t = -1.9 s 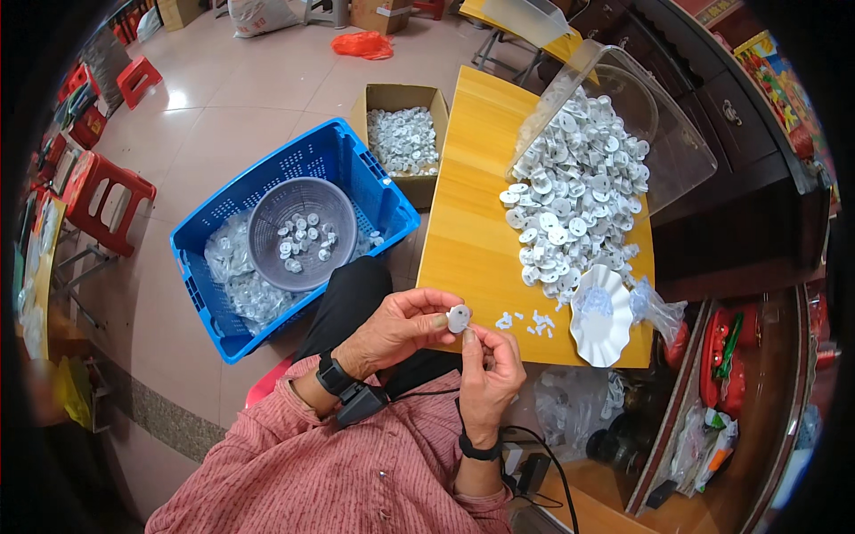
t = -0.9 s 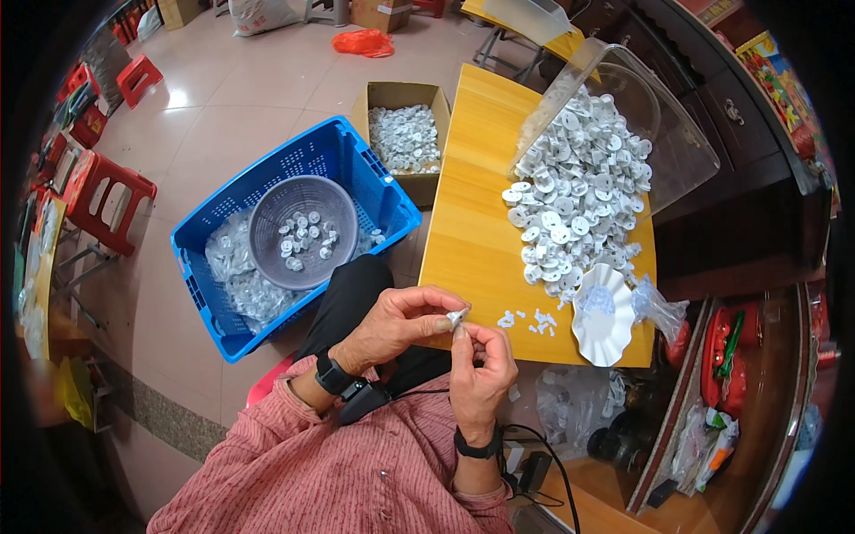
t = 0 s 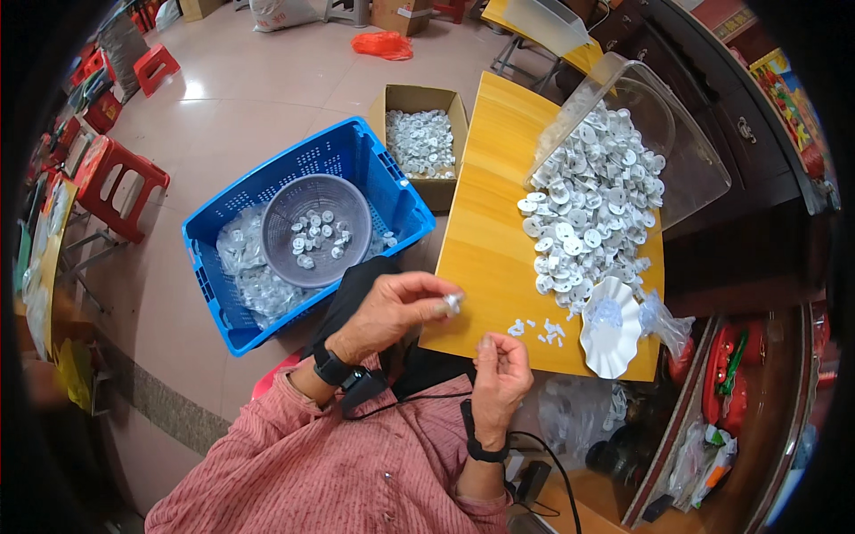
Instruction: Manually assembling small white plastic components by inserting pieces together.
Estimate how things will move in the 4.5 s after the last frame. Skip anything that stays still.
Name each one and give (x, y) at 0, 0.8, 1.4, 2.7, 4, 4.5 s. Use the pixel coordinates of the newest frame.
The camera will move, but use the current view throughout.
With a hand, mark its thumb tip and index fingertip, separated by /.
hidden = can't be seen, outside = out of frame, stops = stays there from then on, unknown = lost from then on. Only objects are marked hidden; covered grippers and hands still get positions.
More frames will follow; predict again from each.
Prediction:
small white plastic pin: hidden hidden (526, 344) (490, 348) (478, 348) (478, 350)
left hand: (444, 302)/(452, 293) (401, 239)/(398, 225) (529, 290)/(539, 285) (466, 318)/(484, 317) (463, 347)/(477, 335) (461, 343)/(474, 332)
right hand: (486, 340)/(486, 341) (528, 345)/(532, 326) (530, 358)/(535, 344) (493, 354)/(497, 346) (479, 353)/(497, 339) (480, 352)/(497, 339)

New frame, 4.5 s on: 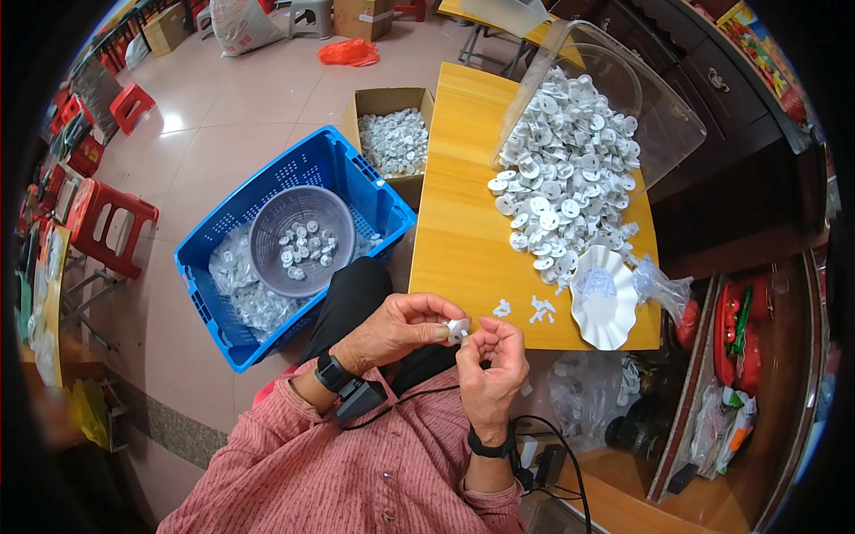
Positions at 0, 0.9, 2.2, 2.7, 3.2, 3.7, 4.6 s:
white plastic disc: (457, 328) (446, 323) (409, 287) hidden hidden hidden hidden
left hand: (445, 330)/(458, 317) (435, 329)/(450, 314) (404, 294)/(412, 278) (317, 248)/(310, 241) (484, 224)/(495, 204) (490, 229)/(494, 221) (476, 286)/(470, 276)
right hand: (466, 337)/(482, 322) (457, 334)/(470, 319) (479, 327)/(489, 324) (507, 332)/(506, 320) (512, 341)/(517, 331) (508, 351)/(514, 329) (502, 351)/(507, 344)

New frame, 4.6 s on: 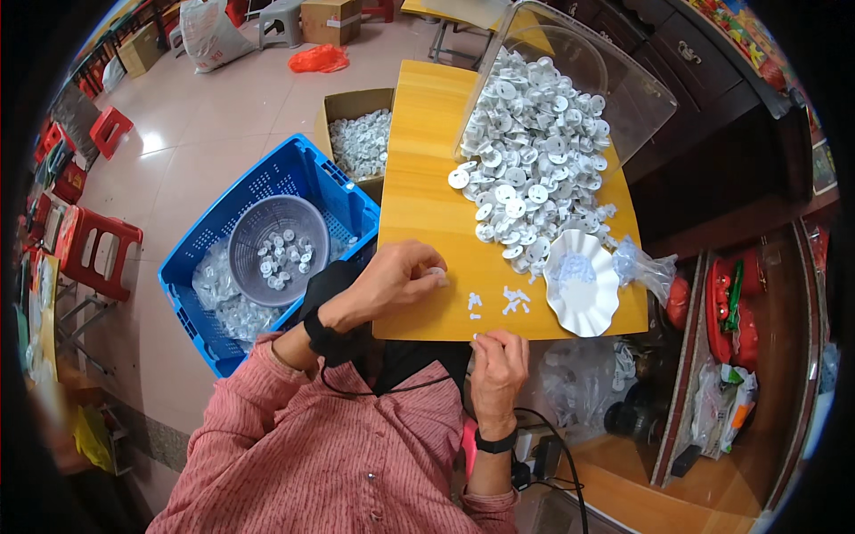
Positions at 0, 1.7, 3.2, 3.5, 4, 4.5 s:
white plastic disc: (437, 274) (432, 315) (424, 323) (414, 317) hidden hidden
small white plastic pin: (474, 336) (443, 322) hidden hidden hidden hidden
left hand: (443, 281)/(437, 272) (421, 327)/(435, 297) (423, 343)/(432, 314) (409, 332)/(417, 303) (289, 261)/(281, 247) (432, 195)/(436, 178)
right hand: (478, 345)/(482, 338) (443, 327)/(448, 329) (438, 326)/(438, 332) (447, 325)/(446, 327) (478, 335)/(480, 315) (463, 347)/(470, 324)

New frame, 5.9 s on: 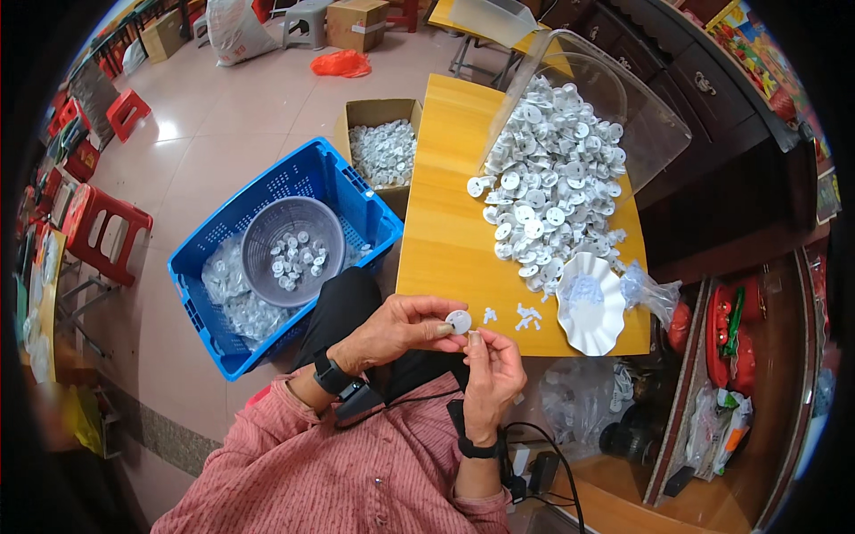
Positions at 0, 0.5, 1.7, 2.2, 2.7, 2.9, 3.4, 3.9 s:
white plastic disc: (458, 322) (458, 332) (454, 334) (451, 332) (447, 331) (443, 333) hidden hidden
left hand: (447, 325)/(464, 308) (444, 332)/(461, 318) (444, 340)/(455, 321) (444, 341)/(454, 321) (445, 340)/(455, 324) (439, 342)/(450, 326) (314, 253)/(312, 247) (441, 232)/(440, 219)
right hand: (476, 336)/(479, 332) (473, 339)/(476, 338) (464, 341)/(467, 342) (462, 341)/(465, 340) (458, 338)/(463, 338) (456, 339)/(459, 340) (500, 332)/(501, 318) (505, 339)/(510, 329)

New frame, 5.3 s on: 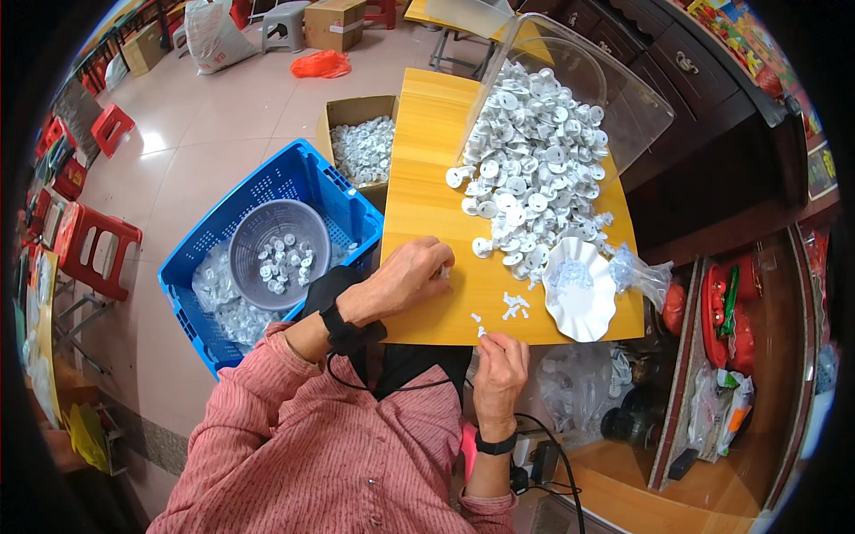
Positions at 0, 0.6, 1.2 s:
white plastic disc: (442, 271) (435, 291) (434, 315)
small white plastic pin: hidden (486, 328) (465, 326)
left hand: (443, 285)/(445, 266) (444, 304)/(448, 283) (429, 319)/(443, 297)
right hand: (483, 349)/(485, 337) (491, 332)/(491, 328) (468, 332)/(472, 319)

